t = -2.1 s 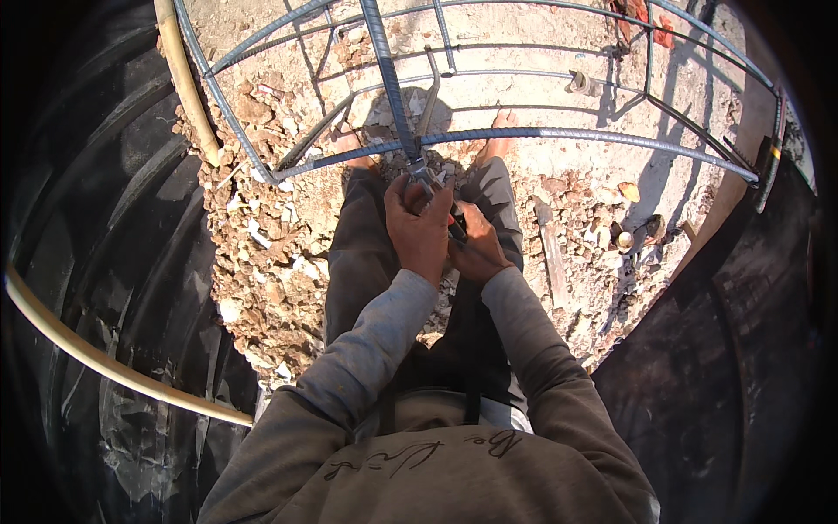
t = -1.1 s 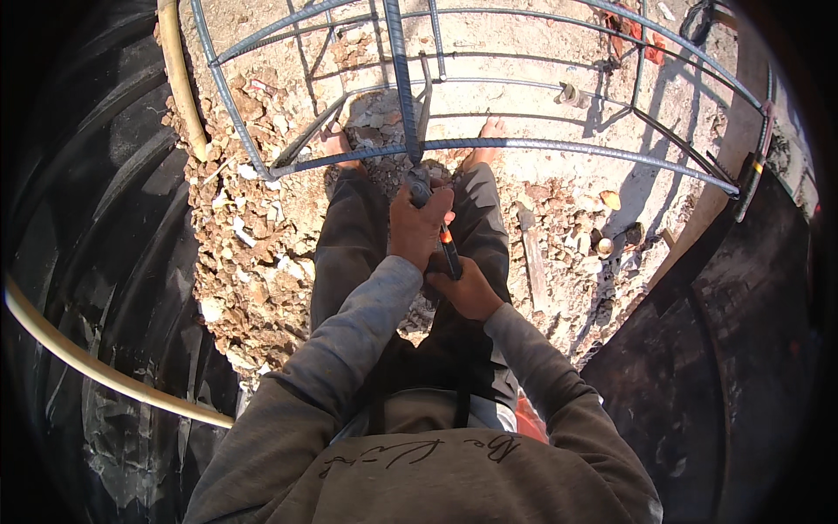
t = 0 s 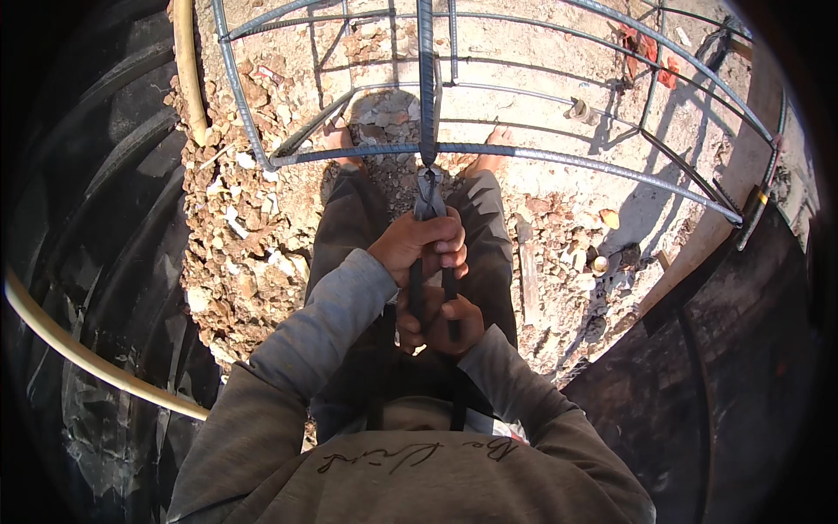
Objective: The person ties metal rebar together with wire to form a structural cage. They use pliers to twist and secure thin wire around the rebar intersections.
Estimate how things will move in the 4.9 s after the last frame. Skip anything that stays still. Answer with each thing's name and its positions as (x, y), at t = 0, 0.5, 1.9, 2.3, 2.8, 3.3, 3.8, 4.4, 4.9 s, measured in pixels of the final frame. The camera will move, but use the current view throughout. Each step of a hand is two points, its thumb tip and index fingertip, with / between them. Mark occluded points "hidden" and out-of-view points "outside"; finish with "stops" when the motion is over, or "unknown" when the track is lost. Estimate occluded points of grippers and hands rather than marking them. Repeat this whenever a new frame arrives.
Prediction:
pliers with black and orange handles: (431, 236) (447, 205) (151, 418) (95, 410) hidden hidden hidden hidden hidden
left hand: (457, 222)/(448, 232) (478, 199)/(466, 204) (144, 411)/(142, 387) (104, 392)/(96, 370) unknown
right hand: (445, 309)/(407, 302) (451, 275)/(471, 260) (204, 420)/(175, 362) (115, 394)/(85, 374) unknown

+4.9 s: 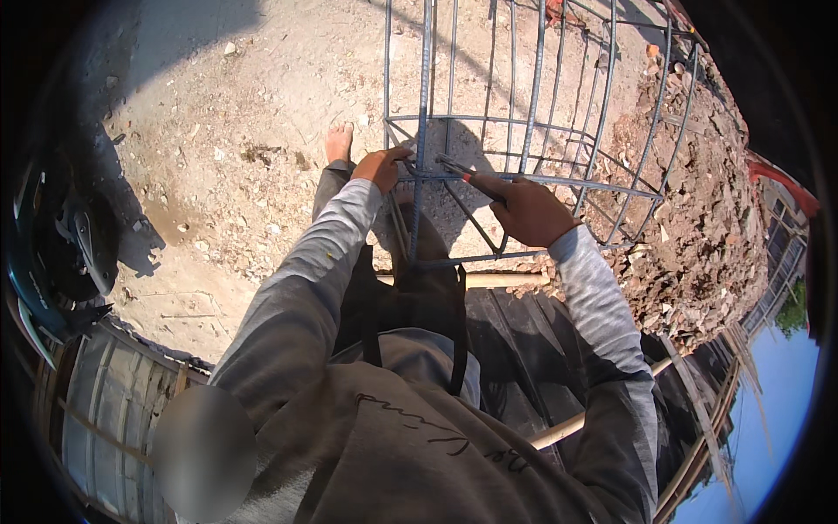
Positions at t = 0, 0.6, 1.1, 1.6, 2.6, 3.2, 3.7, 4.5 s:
pliers with black and orange handles: (471, 178) (474, 177) (476, 162) (479, 133) (490, 302) (386, 229) (408, 237) (408, 237)
piece of thin tie wire: hidden hidden hidden hidden (348, 94) (397, 150) (380, 161) (367, 152)
left hand: (385, 162)/(403, 149) (398, 168)/(412, 153) (401, 178)/(408, 158) (403, 181)/(408, 160) (359, 91)/(362, 101) (414, 171)/(407, 162) (383, 168)/(382, 170) (407, 152)/(397, 152)
right hand: (498, 205)/(481, 175) (503, 195)/(484, 169) (498, 187)/(486, 156) (503, 165)/(492, 131) (486, 287)/(500, 286) (377, 231)/(379, 233) (363, 209)/(375, 199) (344, 167)/(349, 159)

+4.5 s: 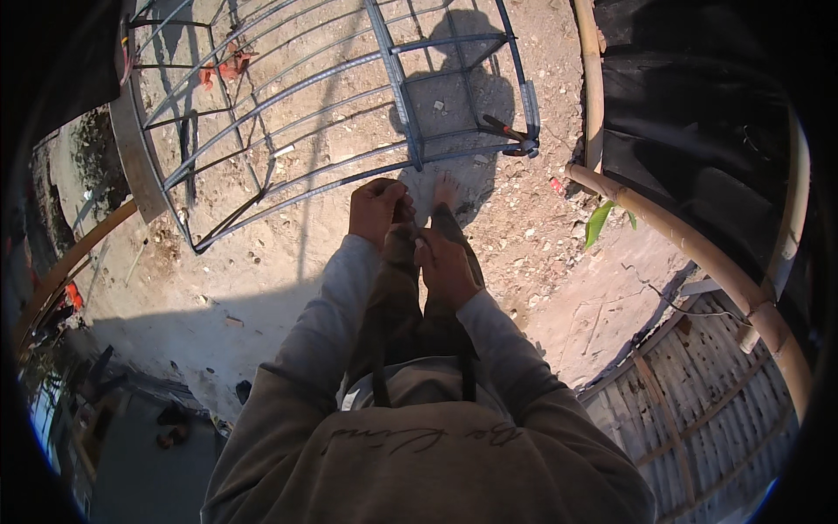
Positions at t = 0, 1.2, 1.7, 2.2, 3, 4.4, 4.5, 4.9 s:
piece of thin tie wire: (409, 220) (413, 169) (415, 177) (421, 177) (422, 156) (421, 174) stops
left hand: (403, 184)/(407, 190) (405, 176)/(403, 168) (407, 165)/(403, 155) (412, 176)/(412, 163) (419, 177)/(421, 165) (424, 174)/(419, 160) (422, 170)/(415, 158) (427, 177)/(406, 178)
right hand: (422, 239)/(418, 231) (410, 183)/(401, 186) (413, 193)/(406, 185) (430, 196)/(426, 194) (433, 148)/(437, 146) (445, 181)/(431, 178) (436, 181)/(427, 178) (409, 189)/(420, 181)

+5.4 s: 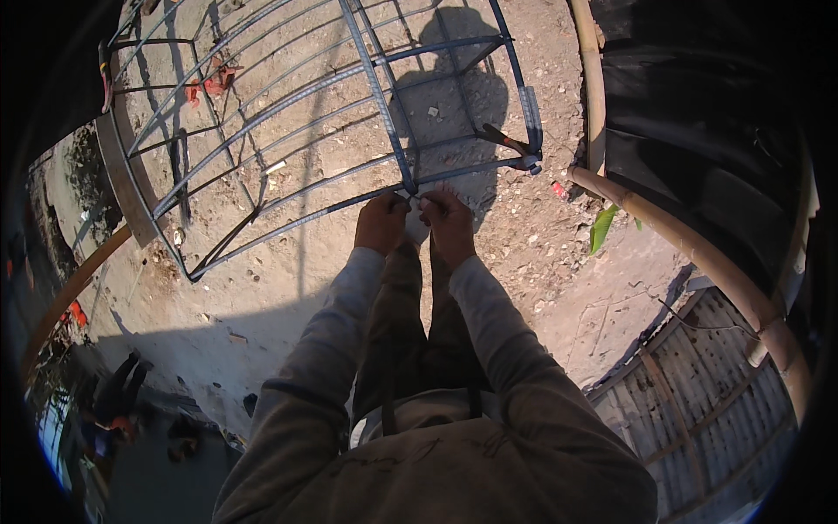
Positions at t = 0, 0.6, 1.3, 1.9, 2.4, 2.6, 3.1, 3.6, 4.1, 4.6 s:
pliers with black and orange handles: (512, 149) (512, 149) (512, 149) (532, 218) (421, 237) (421, 233) (421, 250) (427, 249) (422, 253) (429, 252)
left hand: (403, 204)/(403, 204) (416, 220)/(422, 217) (387, 250)/(392, 247) (454, 245)/(444, 211) (410, 254)/(414, 260) (404, 248)/(408, 252) (436, 259)/(418, 266) (447, 257)/(423, 266) (429, 255)/(403, 262) (445, 262)/(423, 266)
right hand: (422, 203)/(421, 198) (429, 196)/(420, 208) (500, 181)/(524, 171) (558, 230)/(546, 217) (434, 249)/(439, 256) (431, 242)/(437, 249) (426, 280)/(421, 266) (441, 307)/(428, 263) (435, 308)/(415, 274) (429, 314)/(420, 302)

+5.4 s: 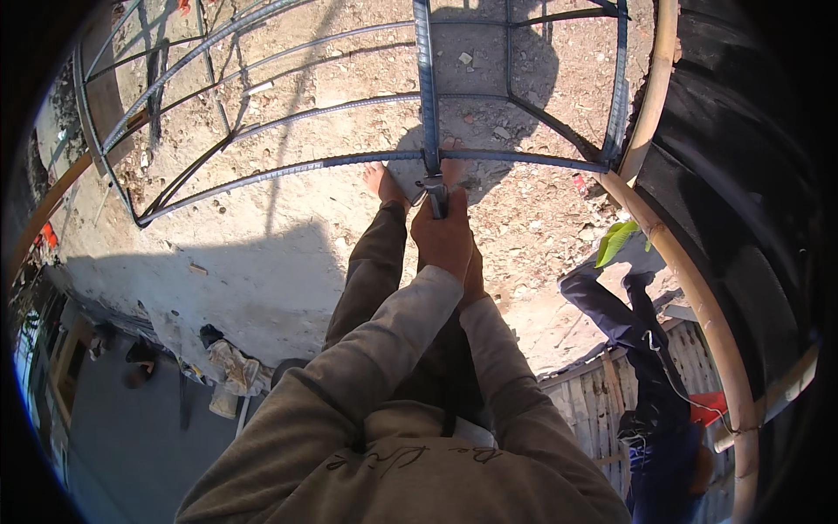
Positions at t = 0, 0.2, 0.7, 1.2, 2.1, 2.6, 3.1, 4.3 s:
pliers with black and orange handles: (437, 210) (444, 225) (444, 214) (440, 230) (447, 239) (463, 238) (460, 228) (465, 226)
left hand: (461, 193)/(460, 203) (469, 212)/(464, 223) (481, 215)/(457, 212) (467, 220)/(460, 232) (473, 222)/(476, 232) (484, 201)/(489, 209) (496, 207)/(471, 195) (496, 205)/(460, 188)
right hand: (437, 249)/(449, 224) (441, 284)/(437, 259) (445, 267)/(447, 251) (439, 298)/(433, 274) (450, 299)/(433, 283) (455, 287)/(489, 244) (468, 286)/(469, 265) (475, 274)/(469, 252)

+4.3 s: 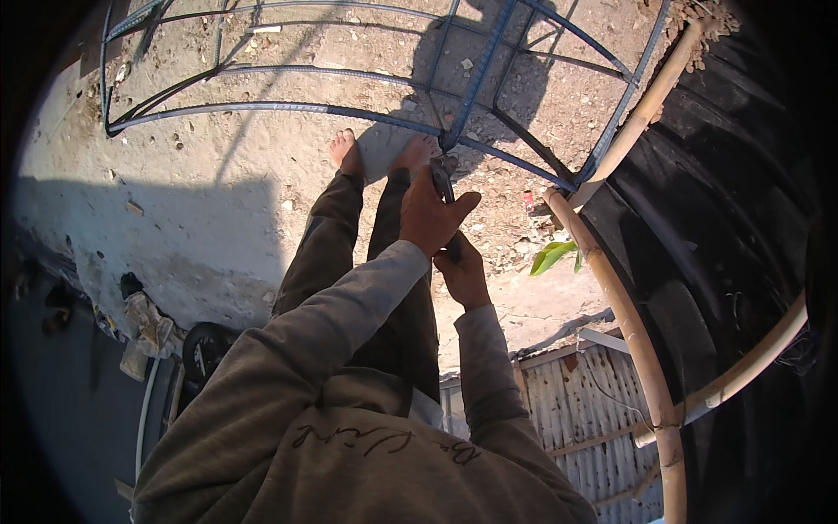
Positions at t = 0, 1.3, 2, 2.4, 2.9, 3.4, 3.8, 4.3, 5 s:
pliers with black and orange handles: (446, 207) (452, 219) (458, 221) (467, 234) (605, 288) (541, 156) (548, 136) (548, 136) hidden
left hand: (477, 196)/(446, 173) (472, 187)/(465, 198) (473, 193)/(475, 203) (468, 191)/(479, 205) (499, 253)/(504, 211) (259, 257)/(256, 242) (245, 187)/(248, 173) (340, 122)/(336, 115) (460, 327)/(464, 316)
right hand: (436, 254)/(435, 233) (430, 265)/(447, 248) (438, 273)/(451, 249) (435, 285)/(452, 256) (551, 255)/(561, 265) (515, 169)/(524, 166) (413, 305)/(421, 298) (301, 328)/(301, 320) (387, 438)/(388, 439)

